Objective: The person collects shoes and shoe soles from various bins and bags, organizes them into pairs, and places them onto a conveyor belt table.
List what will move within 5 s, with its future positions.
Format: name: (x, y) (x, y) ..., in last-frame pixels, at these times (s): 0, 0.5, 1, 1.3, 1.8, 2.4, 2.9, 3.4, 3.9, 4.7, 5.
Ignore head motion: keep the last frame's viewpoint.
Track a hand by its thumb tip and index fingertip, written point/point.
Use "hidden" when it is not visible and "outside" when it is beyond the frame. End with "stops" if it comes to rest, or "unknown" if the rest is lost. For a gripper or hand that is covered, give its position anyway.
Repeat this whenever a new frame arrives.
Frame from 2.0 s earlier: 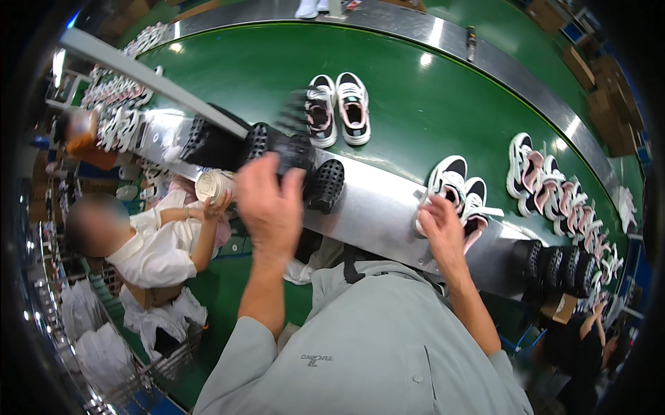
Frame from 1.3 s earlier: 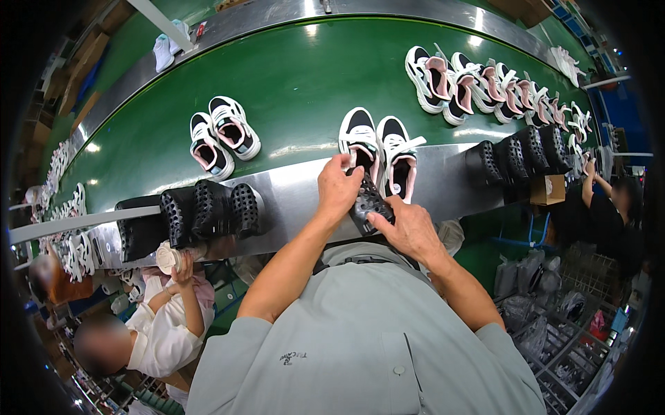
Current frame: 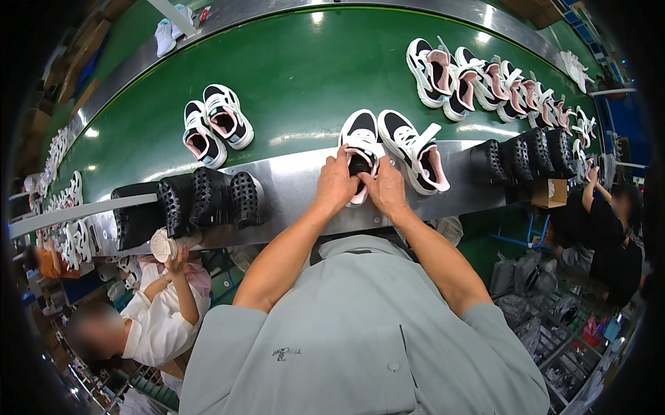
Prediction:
black and white sneaker with pink lining: (359, 153) (358, 156) (367, 161) (370, 161) (367, 172) (369, 193) (382, 202) (350, 168) (337, 167) stops
black and white sneaker with pink lining: (412, 151) (412, 151) (412, 151) (412, 151) (412, 151) (412, 151) (412, 151) (431, 150) (422, 151) (413, 150) (410, 155)
left hand: (356, 178)/(344, 145) (342, 175)/(339, 155) (361, 189)/(363, 168) (361, 194)/(367, 187) (344, 197)/(338, 181) (329, 183)/(349, 154) (340, 187)/(367, 158) (324, 201)/(319, 185) (402, 164)/(393, 161) (416, 175)/(419, 169) (414, 182)/(402, 176)
right hand: (364, 175)/(380, 166) (374, 176)/(361, 164) (368, 154)/(364, 153) (364, 168)/(360, 164) (366, 158)/(363, 162) (382, 180)/(384, 178) (377, 186)/(388, 183) (449, 176)/(456, 175) (429, 161)/(429, 143) (416, 175)/(419, 179) (403, 183)/(408, 184)

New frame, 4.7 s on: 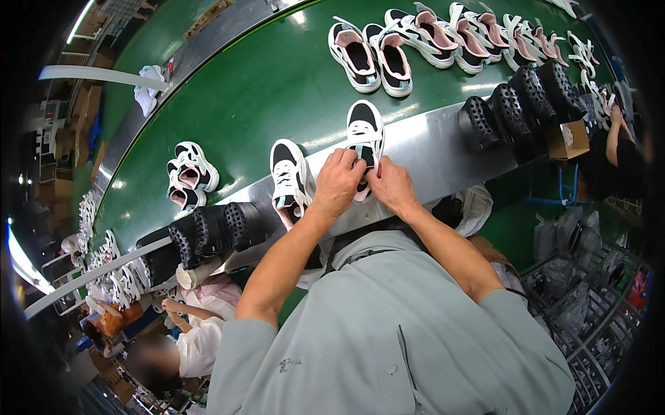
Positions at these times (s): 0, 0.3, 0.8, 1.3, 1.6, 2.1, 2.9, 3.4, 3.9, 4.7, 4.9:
black and white sneaker with pink lining: (290, 182) (290, 182) (290, 182) (290, 182) (290, 182) (294, 180) (235, 138) (233, 148) stops
black and white sneaker with pink lining: (364, 143) (364, 149) (361, 149) (359, 157) (361, 156) (353, 158) (266, 123) (259, 127) stops
black and white sneaker with pink lining: (353, 56) (353, 56) (353, 56) (353, 56) (353, 56) (353, 56) (340, 62) (328, 153) (334, 164) stops
black and white sneaker with pink lining: (389, 60) (389, 60) (389, 60) (389, 60) (389, 60) (389, 60) (371, 53) (365, 139) (372, 147) (386, 140) (385, 142)
black perforated plastic shoe insert: hidden hidden hidden hidden hidden hidden (535, 98) (535, 98) (536, 96) (405, 157) (403, 154)
left hand: (361, 174)/(362, 167) (364, 180)/(352, 177) (359, 173)/(352, 173) (345, 170)/(349, 174) (347, 169)/(350, 173) (314, 231)/(318, 213) (267, 162)/(255, 143) (339, 172)/(313, 131) (362, 153)/(347, 119) (390, 142)/(392, 141) (394, 154)/(393, 124)
right hand: (371, 170)/(381, 172) (360, 182)/(370, 180) (373, 140)/(376, 150) (363, 159)/(367, 168) (363, 166)/(367, 171) (364, 181)/(369, 165) (358, 94)/(358, 79) (364, 192)/(363, 180) (535, 109)/(557, 111) (404, 164)/(422, 166) (406, 166)/(419, 157)

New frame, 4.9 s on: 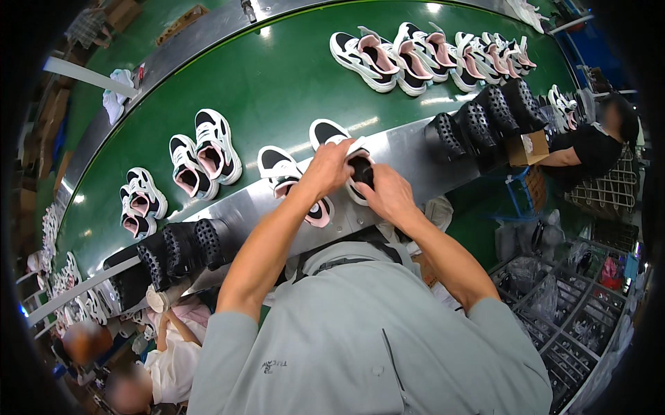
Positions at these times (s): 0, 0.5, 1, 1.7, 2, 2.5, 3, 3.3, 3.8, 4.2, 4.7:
black and white sneaker with pink lining: (292, 185) (292, 185) (295, 178) (209, 220) (209, 220) (292, 161) (304, 171) (306, 175) (306, 167) (239, 138) (228, 134)
black and white sneaker with pink lining: (342, 161) (351, 152) (345, 161) (345, 153) (349, 153) (349, 153) (349, 153) (349, 153) (353, 158) (270, 127) (256, 120)
black and white sneaker with pink lining: (364, 61) (364, 61) (364, 61) (364, 61) (364, 61) (364, 61) (364, 61) (364, 61) (364, 61) (364, 61) (339, 91)
black and white sneaker with pink lining: (409, 64) (409, 64) (409, 64) (409, 64) (409, 64) (409, 64) (409, 64) (409, 64) (409, 64) (409, 64) (375, 99)
black perforated plastic shoe insert: hidden (153, 265) (153, 265) (140, 258) (276, 203) (321, 207) (324, 181) hidden hidden hidden hidden
left hand: (351, 173)/(350, 142) (347, 172)/(329, 154) (311, 200)/(292, 183) (162, 273)/(144, 275) (277, 233)/(247, 201) (313, 172)/(311, 169) (317, 167)/(314, 162) (313, 171)/(314, 169) (355, 227)/(346, 193) (284, 163)/(271, 151) (301, 182)/(285, 167)
right hand: (363, 185)/(376, 175) (358, 171)/(370, 161) (350, 182)/(362, 168) (313, 197)/(320, 187) (285, 199)/(283, 203) (330, 231)/(356, 206) (327, 193)/(342, 183) (324, 189)/(324, 181) (365, 177)/(367, 163) (380, 115)/(381, 87) (358, 118)/(356, 107)

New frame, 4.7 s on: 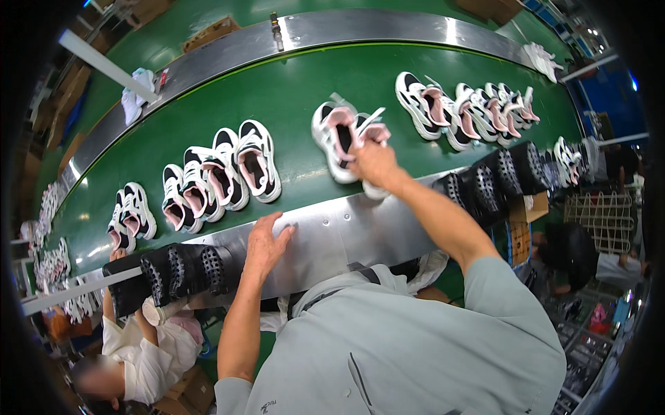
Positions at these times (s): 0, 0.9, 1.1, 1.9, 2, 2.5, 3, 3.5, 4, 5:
black and white sneaker with pink lining: (338, 142) (299, 251) (299, 251) (299, 251) (299, 251) (298, 248) (334, 207) (334, 207) (334, 207) (334, 215)
black and white sneaker with pink lining: (372, 154) (340, 222) (340, 216) (360, 206) (362, 204) (362, 205) (370, 213) (392, 198) stops
black perforated plastic shoe insert: (506, 173) (509, 171) (480, 180) (369, 220) hidden hidden hidden hidden hidden hidden
black perforated plastic shoe insert: hidden hidden hidden hidden hidden (165, 277) (165, 277) (168, 262) (320, 250) (342, 221)
left hand: (290, 231)/(277, 213) (327, 223)/(321, 216) (332, 213)/(326, 208) (365, 233)/(353, 188) (361, 220)/(347, 187) (306, 272)/(288, 256) (213, 278)/(209, 278) (193, 290)/(173, 291) (328, 231)/(318, 213) (335, 207)/(337, 203)
right hand: (353, 171)/(353, 158) (512, 178)/(527, 183) (474, 202)/(486, 206) (374, 233)/(385, 211) (373, 220)/(382, 207) (369, 221)/(378, 215) (375, 239)/(393, 239) (306, 252)/(314, 247) (328, 276)/(346, 253) (346, 234)/(356, 223)

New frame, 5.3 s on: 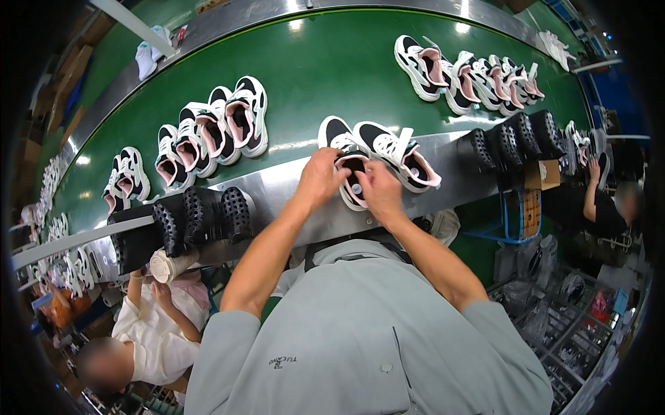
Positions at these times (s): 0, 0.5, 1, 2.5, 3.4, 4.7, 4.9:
black and white sneaker with pink lining: (345, 162) (342, 160) (343, 157) (359, 184) (369, 212) (331, 188) (331, 188)
black and white sneaker with pink lining: (397, 156) (397, 156) (397, 156) (397, 156) (397, 156) (412, 155) (410, 151)
left hand: (347, 172)/(338, 150) (331, 185)/(329, 159) (333, 180)/(325, 157) (354, 218)/(337, 209) (320, 209)/(331, 174) (388, 170)/(384, 167) (404, 176)/(406, 162)
right hand: (359, 175)/(369, 166) (352, 168)/(353, 149) (341, 158)/(337, 156) (366, 168)/(365, 169) (361, 199)/(365, 196) (408, 170)/(401, 160) (408, 175)/(413, 159)

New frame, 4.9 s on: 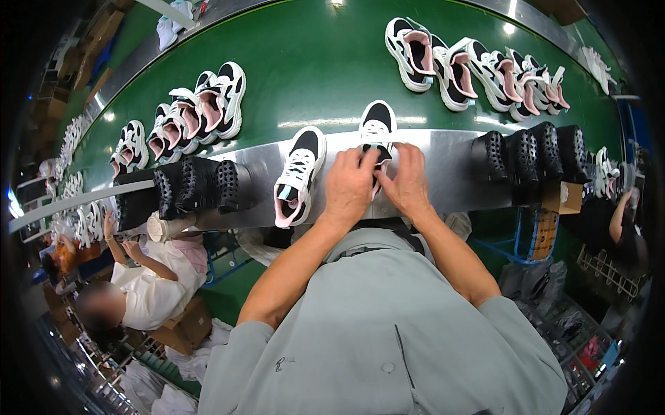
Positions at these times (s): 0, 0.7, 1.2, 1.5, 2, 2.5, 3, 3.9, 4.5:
black and white sneaker with pink lining: (299, 176) (299, 176) (299, 176) (299, 176) (299, 176) (299, 176) (309, 159) (267, 95) (267, 95)
black and white sneaker with pink lining: (376, 143) (368, 148) (366, 149) (363, 151) (363, 150) (365, 148) (346, 150) (304, 86) (304, 86)
black and white sneaker with pink lining: (409, 54) (409, 54) (409, 54) (409, 54) (409, 54) (409, 54) (409, 54) (391, 59) (352, 156)
black and white sneaker with pink lining: (453, 74) (453, 74) (453, 74) (453, 74) (453, 74) (453, 74) (453, 74) (426, 69) (388, 151)
left hand: (370, 170)/(371, 155) (359, 182)/(350, 177) (353, 170)/(345, 176) (343, 167)/(342, 173) (345, 168)/(345, 174) (361, 179)/(353, 175) (339, 213)/(346, 186) (321, 145)/(317, 127) (349, 152)/(336, 126)
right hand: (378, 170)/(387, 152) (356, 182)/(364, 179) (364, 137)/(365, 145) (366, 159)/(367, 165) (361, 166)/(361, 172) (370, 169)/(370, 171) (358, 171)/(359, 144) (405, 90)/(407, 80) (482, 173)/(491, 166)

